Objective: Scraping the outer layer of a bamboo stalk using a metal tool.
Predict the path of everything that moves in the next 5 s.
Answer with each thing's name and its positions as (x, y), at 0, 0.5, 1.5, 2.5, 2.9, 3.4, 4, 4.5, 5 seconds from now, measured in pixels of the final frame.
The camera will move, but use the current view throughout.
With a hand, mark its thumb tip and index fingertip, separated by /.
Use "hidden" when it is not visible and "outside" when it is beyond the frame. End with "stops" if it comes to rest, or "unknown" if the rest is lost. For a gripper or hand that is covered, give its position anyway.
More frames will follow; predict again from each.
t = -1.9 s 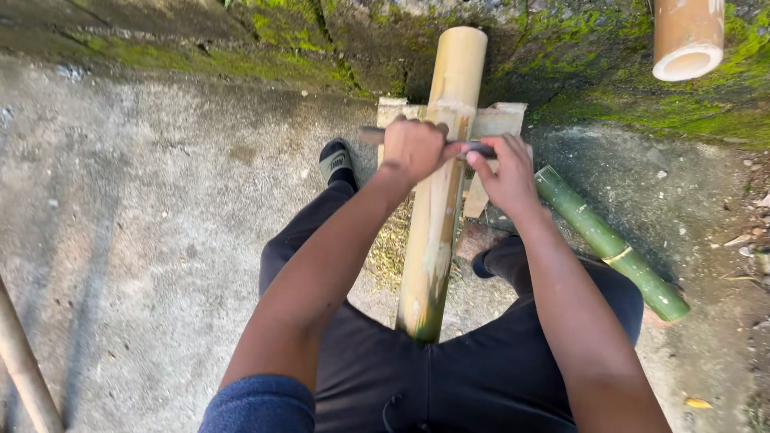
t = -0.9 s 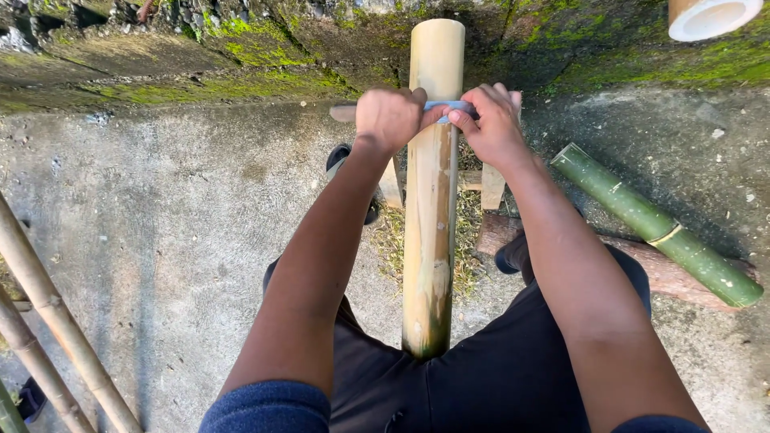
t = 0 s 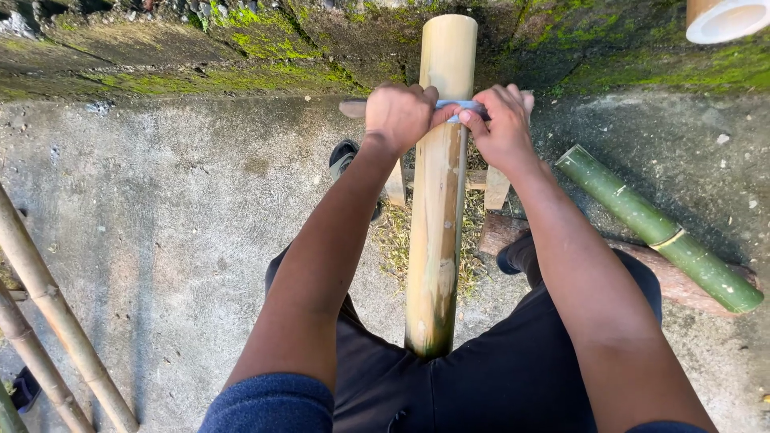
metal knife with wooden handle: (437, 107) (442, 105) (439, 130) (441, 135) (440, 135) (441, 150) (439, 187) (436, 222) (434, 257)
left hand: (459, 109)/(422, 108) (463, 106)/(427, 104) (458, 133)/(425, 131) (459, 138)/(425, 138) (460, 139)/(427, 139) (460, 153)/(427, 152) (453, 198)/(425, 187) (452, 229)/(422, 224) (449, 262)/(421, 258)
right hand: (460, 114)/(474, 107) (465, 110)/(479, 107) (461, 138)/(473, 131) (463, 141)/(475, 134) (463, 142)/(474, 135) (464, 156)/(474, 149) (460, 191)/(474, 185) (457, 228)/(470, 218) (456, 259)/(470, 253)

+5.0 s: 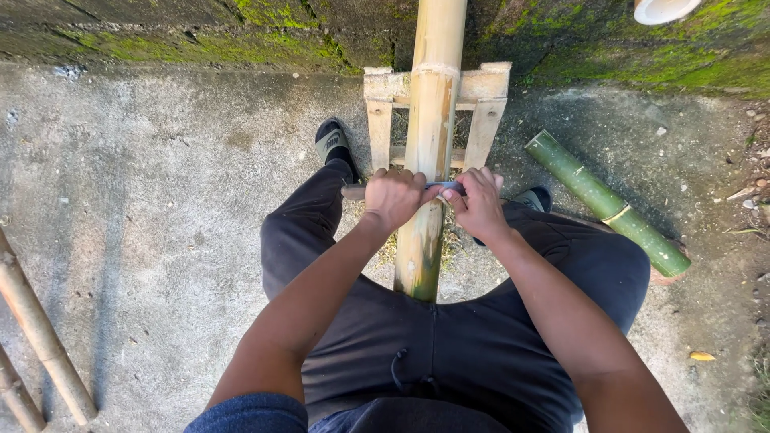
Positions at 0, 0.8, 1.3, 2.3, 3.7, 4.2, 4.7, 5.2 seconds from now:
metal knife with wooden handle: (425, 189) (424, 229) (415, 274) (413, 222) (412, 242) (413, 237) (407, 261) (406, 250)
left hand: (439, 190)/(413, 190) (435, 233)/(408, 232) (429, 276)/(404, 276) (423, 227)/(401, 221) (420, 248)/(400, 241) (422, 244)/(400, 239) (414, 261)/(396, 254) (410, 260)/(393, 253)
right hand: (444, 191)/(456, 186) (438, 231)/(452, 226) (434, 279)/(445, 271) (431, 229)/(445, 223) (432, 250)/(441, 240) (432, 245)/(442, 239) (429, 268)/(439, 257) (423, 258)/(435, 250)

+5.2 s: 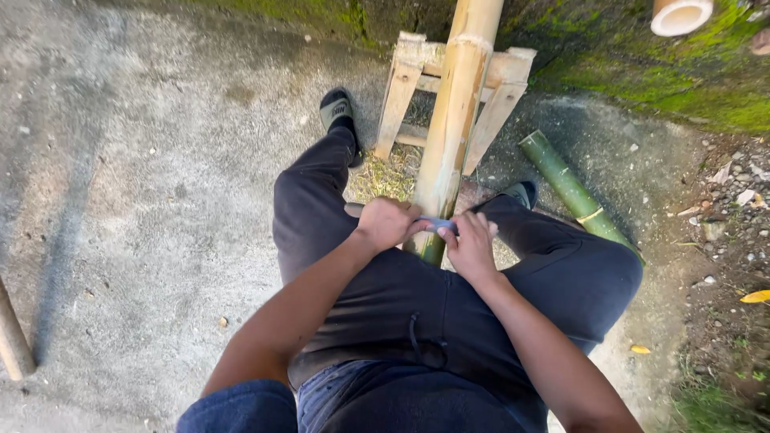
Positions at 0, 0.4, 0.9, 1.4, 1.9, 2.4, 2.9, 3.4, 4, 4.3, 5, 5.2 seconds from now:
metal knife with wooden handle: (423, 221) (422, 237) (426, 224) (421, 241) (420, 221) (417, 233) (417, 229) (419, 232) (416, 231) (417, 244) (492, 129) (536, 111)
left hand: (428, 231)/(410, 223) (428, 238)/(409, 227) (432, 230)/(412, 221) (427, 242)/(408, 233) (425, 228)/(408, 219) (419, 239)/(404, 228) (421, 241)/(405, 230) (422, 242)/(406, 231) (422, 241)/(406, 230) (417, 239)/(402, 227) (451, 164)/(435, 125) (477, 124)/(454, 73)
right hand: (439, 231)/(451, 225) (439, 245)/(450, 240) (442, 234)/(453, 228) (439, 251)/(449, 244) (437, 229)/(447, 226) (435, 242)/(443, 240) (433, 238)/(444, 232) (435, 240)/(443, 232) (433, 243)/(442, 237) (434, 254)/(443, 250) (503, 162)/(502, 166) (528, 147)/(525, 153)

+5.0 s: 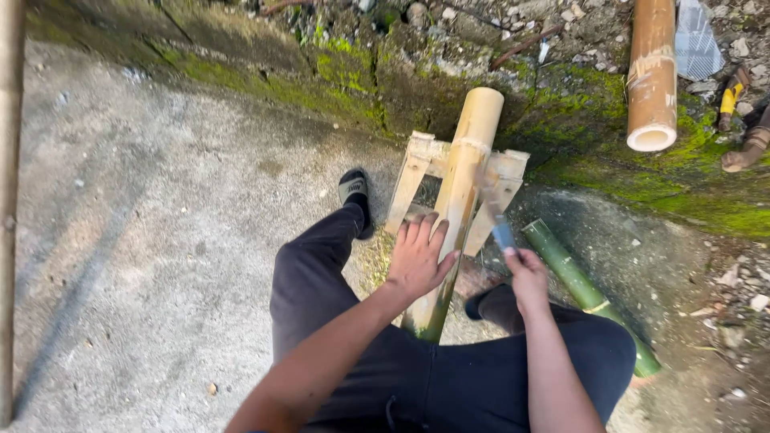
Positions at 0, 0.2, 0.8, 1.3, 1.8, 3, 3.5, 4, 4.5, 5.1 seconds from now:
metal knife with wooden handle: (498, 223) (539, 210) (541, 205) (491, 141) (487, 133) (481, 146) (480, 138) (447, 270) (510, 239) (489, 179)
left hand: (456, 254)/(443, 219) (482, 220)/(463, 176) (483, 250)/(489, 204) (504, 135)/(481, 123) (493, 137)/(472, 130) (486, 149)/(467, 143) (486, 141)/(467, 134) (448, 274)/(429, 266) (503, 258)/(500, 265) (469, 251)/(425, 216)
right hand: (508, 253)/(507, 256) (533, 241)/(530, 246) (540, 234)/(536, 239) (505, 152)/(513, 154) (500, 143)/(511, 142) (495, 152)/(506, 150) (495, 148)/(505, 148) (460, 279)/(473, 277) (489, 313)/(501, 278) (494, 193)/(516, 193)

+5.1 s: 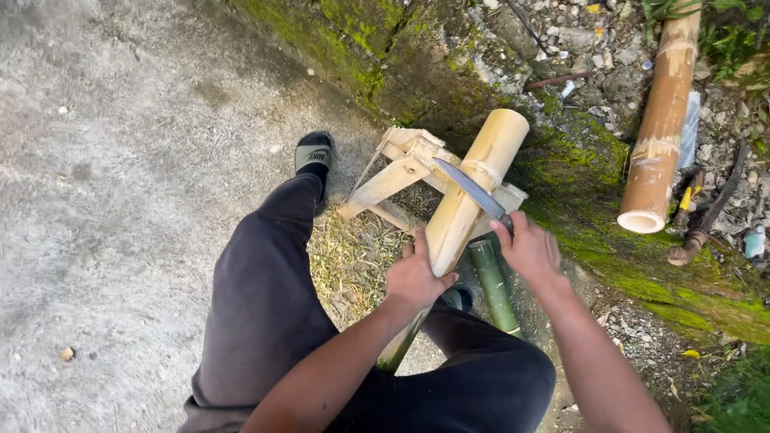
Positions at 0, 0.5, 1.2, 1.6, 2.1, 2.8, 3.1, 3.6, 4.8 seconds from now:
metal knife with wooden handle: (491, 206) (490, 197) (513, 165) (490, 189) (479, 195) (519, 154) (522, 152) (490, 201) (515, 169)
right hand: (494, 223)/(512, 228) (492, 212)/(514, 209) (507, 172)/(534, 193) (490, 204)/(524, 207) (478, 208)/(505, 201) (506, 170)/(543, 187) (516, 164)/(551, 186) (491, 212)/(522, 222) (503, 178)/(542, 190)

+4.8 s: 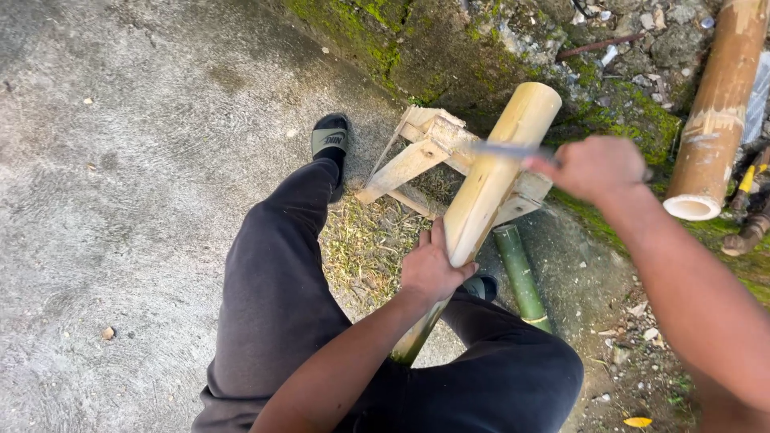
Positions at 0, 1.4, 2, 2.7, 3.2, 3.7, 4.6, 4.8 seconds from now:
metal knife with wooden handle: (541, 158) (579, 257) (541, 243) (537, 208) (537, 149) (522, 151) (516, 155) (514, 158)
left hand: (476, 269)/(434, 215) (473, 266)/(463, 249) (536, 263)/(519, 259) (532, 212)/(515, 206) (556, 150)/(538, 136) (551, 158)/(519, 141) (541, 162)/(513, 147) (540, 163)/(511, 149)
right hand: (527, 168)/(571, 179) (565, 254)/(554, 273) (515, 269)/(518, 253) (559, 268)/(561, 265) (569, 146)/(559, 168) (561, 139)/(546, 157) (552, 146)/(539, 159) (550, 148)/(537, 159)

